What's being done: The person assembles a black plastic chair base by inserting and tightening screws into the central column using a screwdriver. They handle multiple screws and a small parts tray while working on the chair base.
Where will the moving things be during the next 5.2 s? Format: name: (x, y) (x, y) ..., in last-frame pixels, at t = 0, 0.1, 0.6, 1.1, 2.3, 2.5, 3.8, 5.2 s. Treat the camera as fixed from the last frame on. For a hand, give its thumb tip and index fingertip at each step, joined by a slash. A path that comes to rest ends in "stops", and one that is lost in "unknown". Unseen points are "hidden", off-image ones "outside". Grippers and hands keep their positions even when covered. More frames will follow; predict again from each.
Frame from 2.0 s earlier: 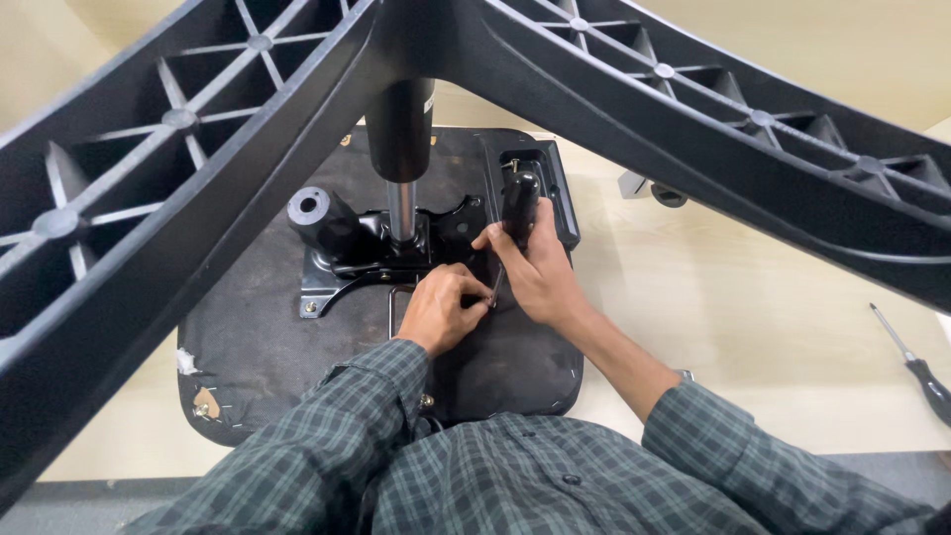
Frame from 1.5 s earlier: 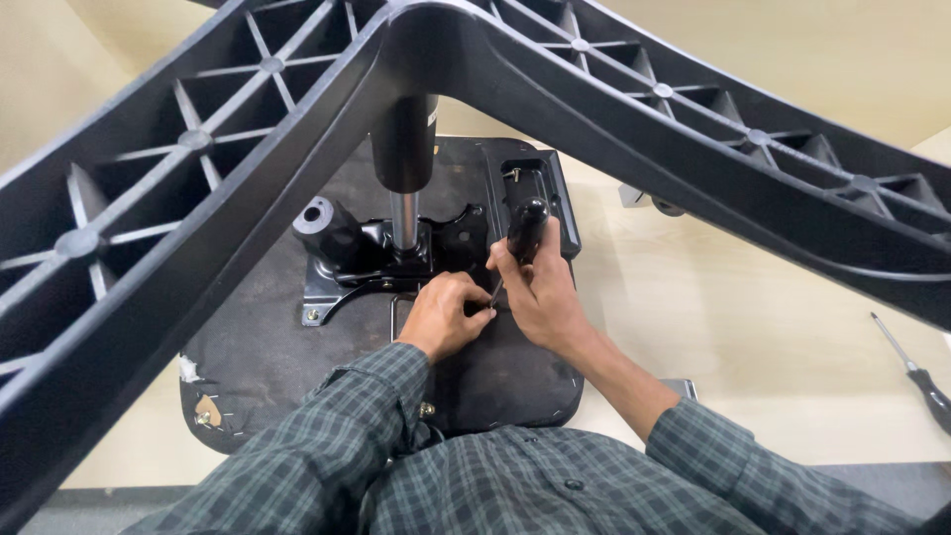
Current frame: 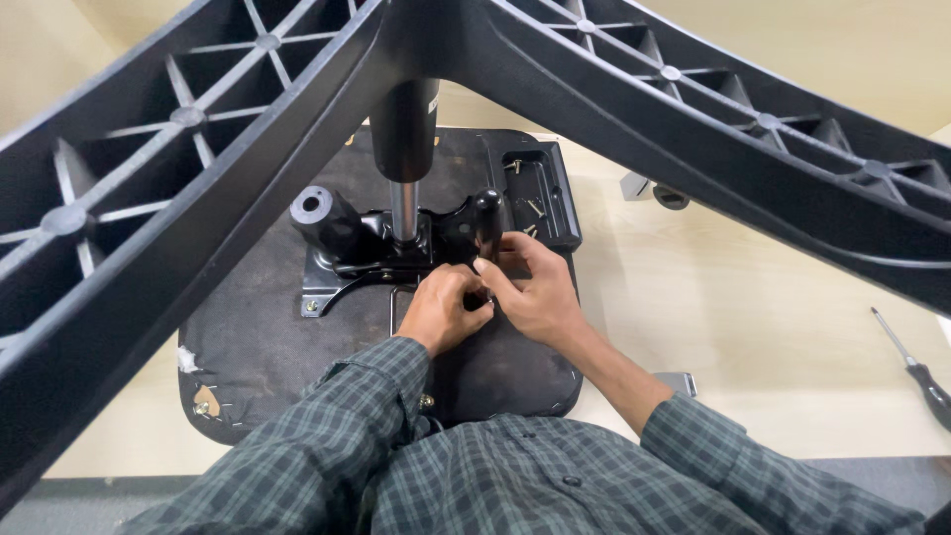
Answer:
black-handled screwdriver: (489, 233) (494, 238) (505, 235) (512, 245) (489, 229) (505, 236) (493, 228) (487, 234)

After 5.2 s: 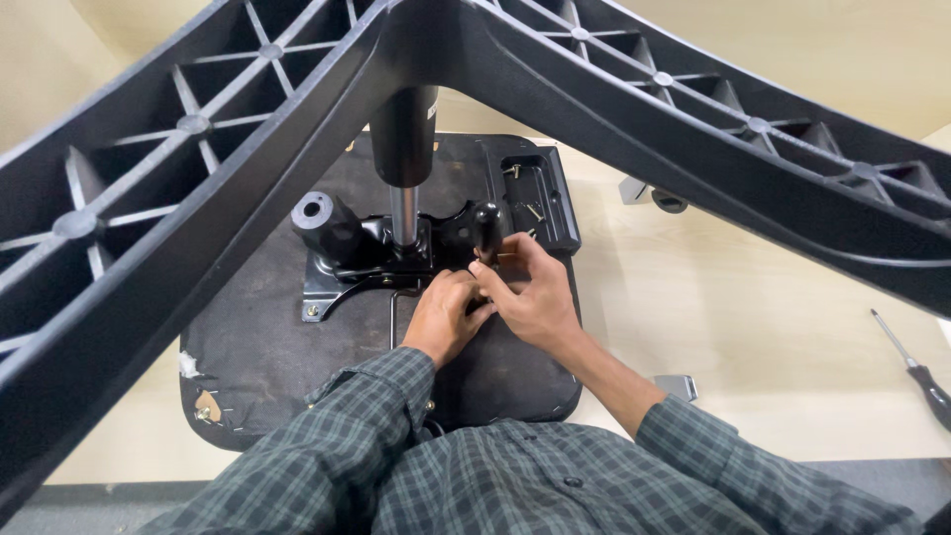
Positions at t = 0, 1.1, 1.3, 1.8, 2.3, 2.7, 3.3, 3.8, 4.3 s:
black-handled screwdriver: (487, 238) (532, 211) (526, 249) (513, 264) (513, 267) (513, 265) (516, 259) (529, 228) (518, 243)
left hand: (494, 309)/(485, 294) (484, 316)/(491, 300) (483, 313)/(485, 308) (492, 306)/(482, 291) (484, 308)/(487, 284) (491, 308)/(482, 280) (488, 307)/(484, 281) (479, 312)/(480, 270) (482, 311)/(483, 283)
right hand: (477, 268)/(487, 254) (514, 237)/(516, 233) (503, 276)/(519, 277) (498, 297)/(503, 296) (498, 299)/(508, 302) (499, 297)/(513, 301) (506, 272)/(502, 285) (510, 243)/(515, 234) (498, 270)/(501, 252)

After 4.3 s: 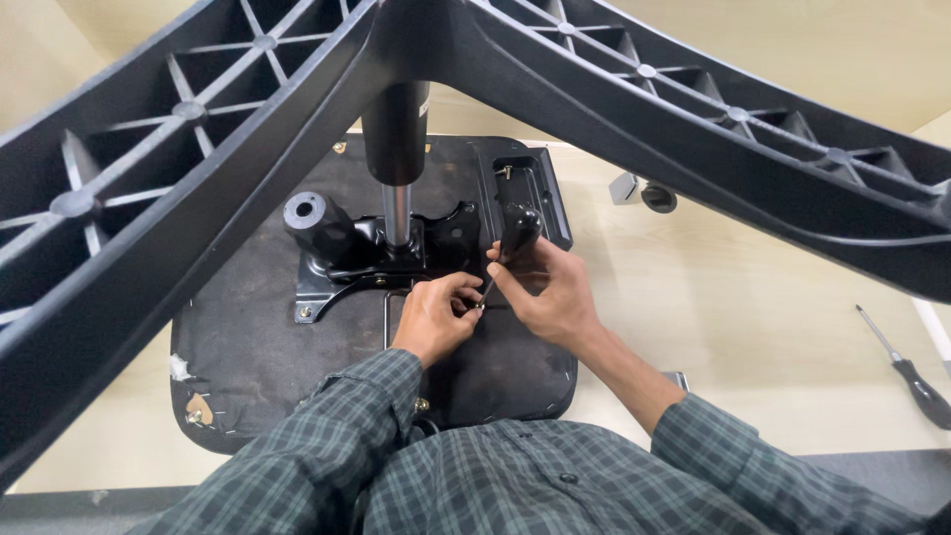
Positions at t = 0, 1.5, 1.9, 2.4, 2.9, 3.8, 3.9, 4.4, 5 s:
black-handled screwdriver: (514, 242) (507, 246) (507, 244) (475, 239) (500, 236) (504, 246) (500, 241) (492, 241) (502, 238)
right hand: (494, 270)/(497, 251) (470, 270)/(489, 252) (473, 270)/(484, 259) (476, 265)/(474, 251) (481, 266)/(484, 230) (462, 268)/(482, 257) (465, 263)/(479, 251) (463, 270)/(482, 256) (471, 268)/(492, 255)

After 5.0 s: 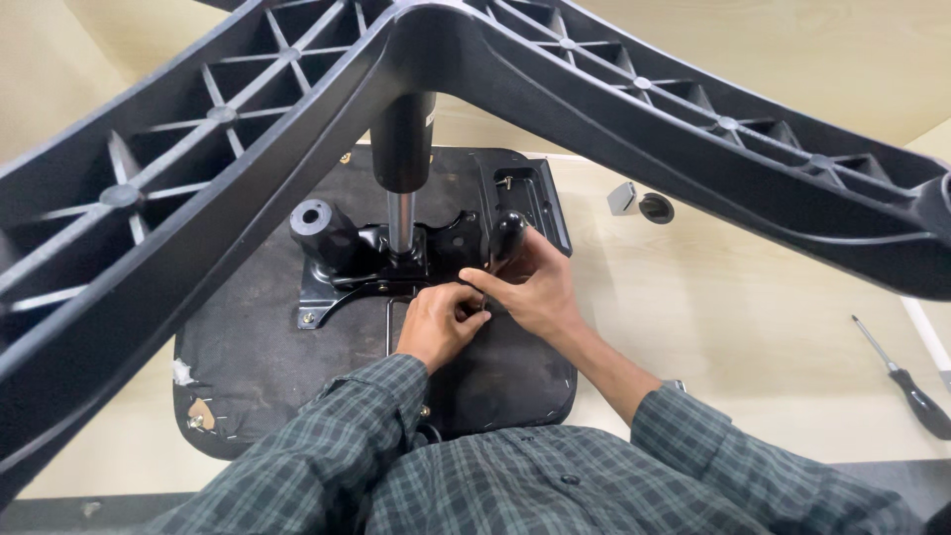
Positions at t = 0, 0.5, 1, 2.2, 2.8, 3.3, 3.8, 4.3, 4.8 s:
black-handled screwdriver: (504, 245) (491, 249) (545, 240) (529, 269) (569, 257) (565, 222) (526, 208) (544, 205) (534, 223)
small brass screw: (484, 309) (481, 313) (467, 323) stops
small brass screw: (520, 242) (520, 242) (520, 242) (520, 242) (520, 242) (520, 242) (512, 239) (503, 236) (488, 251)
left hand: (486, 316)/(478, 302) (479, 316)/(476, 301) (483, 314)/(472, 290) (454, 237)/(457, 238) (483, 278)/(481, 249) (479, 288)/(476, 252) (467, 280)/(468, 246) (473, 259)/(467, 243) (477, 251)/(471, 238)
right hand: (473, 274)/(493, 261) (472, 274)/(484, 265) (522, 248)/(531, 259) (498, 298)/(509, 304) (536, 261)/(546, 278) (531, 240)/(546, 248) (513, 248)/(535, 240) (510, 229)/(524, 221) (500, 229)/(501, 237)

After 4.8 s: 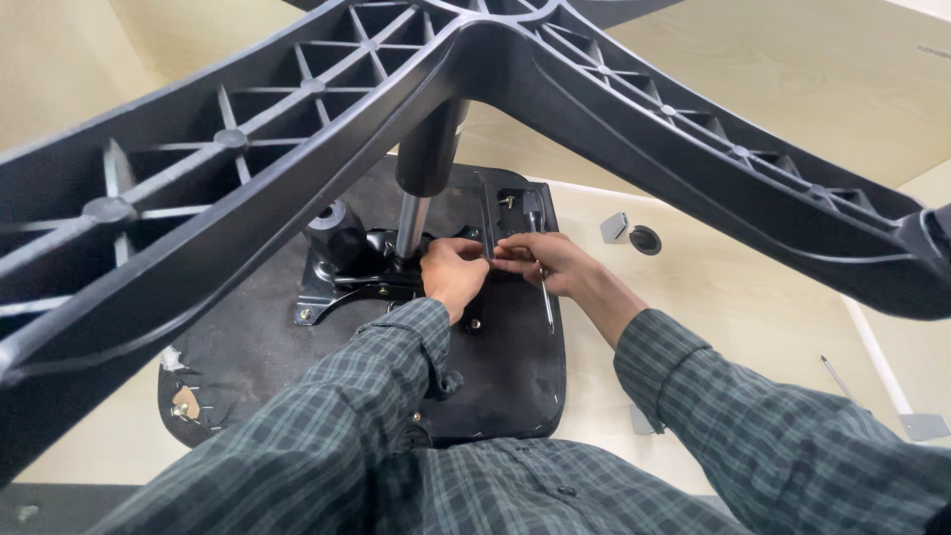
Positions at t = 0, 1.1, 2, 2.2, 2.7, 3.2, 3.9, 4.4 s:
black-handled screwdriver: (538, 238) (492, 232) (521, 159) (522, 154) (539, 145) (545, 128) (492, 154) (570, 216)
small brass screw: (492, 260) (460, 263) (440, 279) (442, 279) (436, 277) (435, 279) (437, 271) (438, 251)
black plastic star-shaped chair base: (487, 42) (487, 42) (466, 47) (462, 45) (453, 48) (425, 41) (373, 41) (373, 41)
left hand: (482, 260)/(476, 248) (461, 267)/(452, 259) (449, 279)/(448, 269) (450, 278)/(447, 268) (441, 280)/(439, 266) (437, 284)/(437, 267) (445, 270)/(440, 262) (447, 251)/(437, 241)
right hand: (505, 241)/(505, 249) (485, 252)/(480, 239) (501, 198)/(486, 181) (500, 195)/(480, 189) (515, 194)/(491, 194) (521, 176)/(494, 179) (489, 201)/(477, 201) (551, 239)/(549, 246)

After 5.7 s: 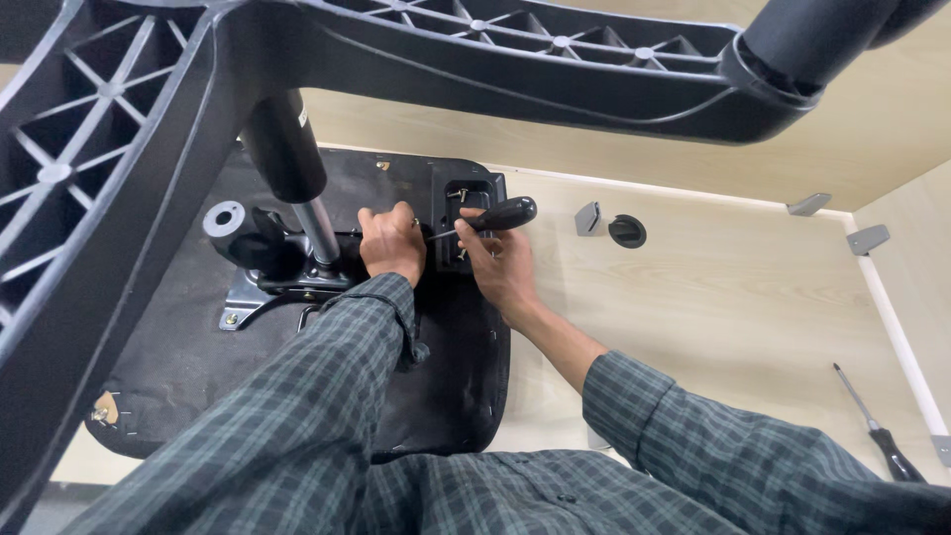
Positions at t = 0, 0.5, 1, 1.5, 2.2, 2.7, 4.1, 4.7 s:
black-handled screwdriver: (492, 218) (495, 219) (502, 211) (504, 202) (468, 174) (447, 163) (444, 136) (434, 135)
left hand: (410, 224)/(407, 227) (414, 214)/(411, 215) (413, 209)/(406, 206) (417, 220)/(415, 217) stops
right hand: (456, 228)/(460, 214) (458, 228)/(462, 213) (466, 215)/(468, 207) (468, 208)/(470, 199) (440, 189)/(446, 181) (423, 182)/(430, 172) (423, 159)/(430, 138) (408, 162)/(427, 138)

